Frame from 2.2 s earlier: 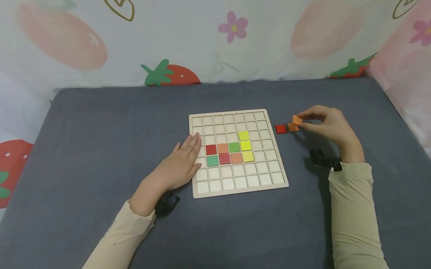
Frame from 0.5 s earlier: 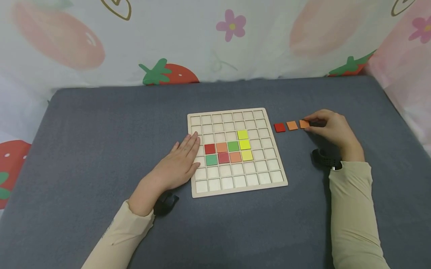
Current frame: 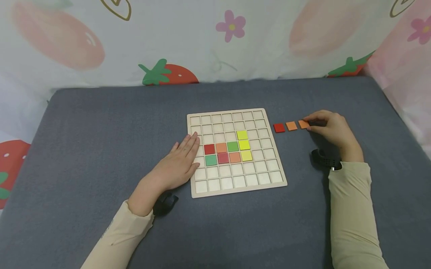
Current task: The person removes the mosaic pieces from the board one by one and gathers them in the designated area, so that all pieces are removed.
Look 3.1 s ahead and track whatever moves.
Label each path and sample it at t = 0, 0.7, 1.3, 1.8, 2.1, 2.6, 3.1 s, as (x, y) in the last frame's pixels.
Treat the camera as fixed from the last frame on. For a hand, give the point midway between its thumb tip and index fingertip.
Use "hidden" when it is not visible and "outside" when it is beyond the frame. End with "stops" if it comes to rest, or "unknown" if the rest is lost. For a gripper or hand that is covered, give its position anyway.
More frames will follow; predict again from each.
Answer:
right hand: (297, 124) (298, 122) (293, 119) (283, 119) (277, 120) (266, 122) (250, 130)

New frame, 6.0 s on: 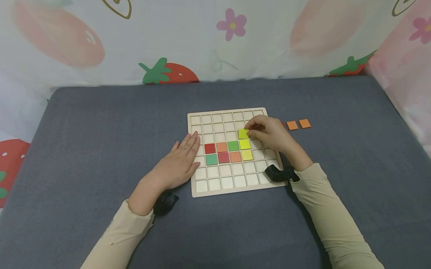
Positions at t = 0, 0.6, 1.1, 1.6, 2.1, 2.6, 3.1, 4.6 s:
yellow square tile: (243, 134) (243, 133) (249, 130) (251, 132) (251, 132) (251, 133) (251, 133) (271, 124)
right hand: (242, 132) (242, 131) (248, 128) (248, 132) (247, 134) (248, 134) (248, 134) (266, 126)

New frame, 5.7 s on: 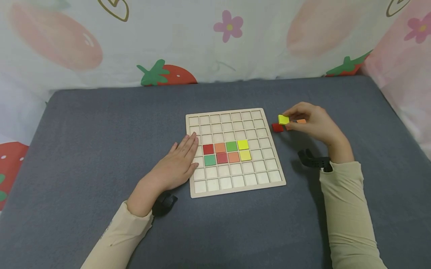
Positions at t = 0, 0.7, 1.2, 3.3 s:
yellow square tile: (284, 120) (294, 117) (301, 117) (314, 123)
right hand: (277, 122) (287, 120) (294, 119) (307, 125)

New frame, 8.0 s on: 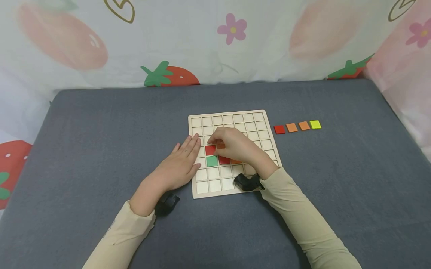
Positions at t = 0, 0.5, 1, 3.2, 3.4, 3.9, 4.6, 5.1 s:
red square tile: (210, 150) (211, 150) (210, 150) (218, 145) (219, 147) (227, 147) (240, 148) (246, 146)
right hand: (209, 148) (209, 149) (210, 148) (216, 145) (218, 146) (226, 147) (238, 148) (244, 146)

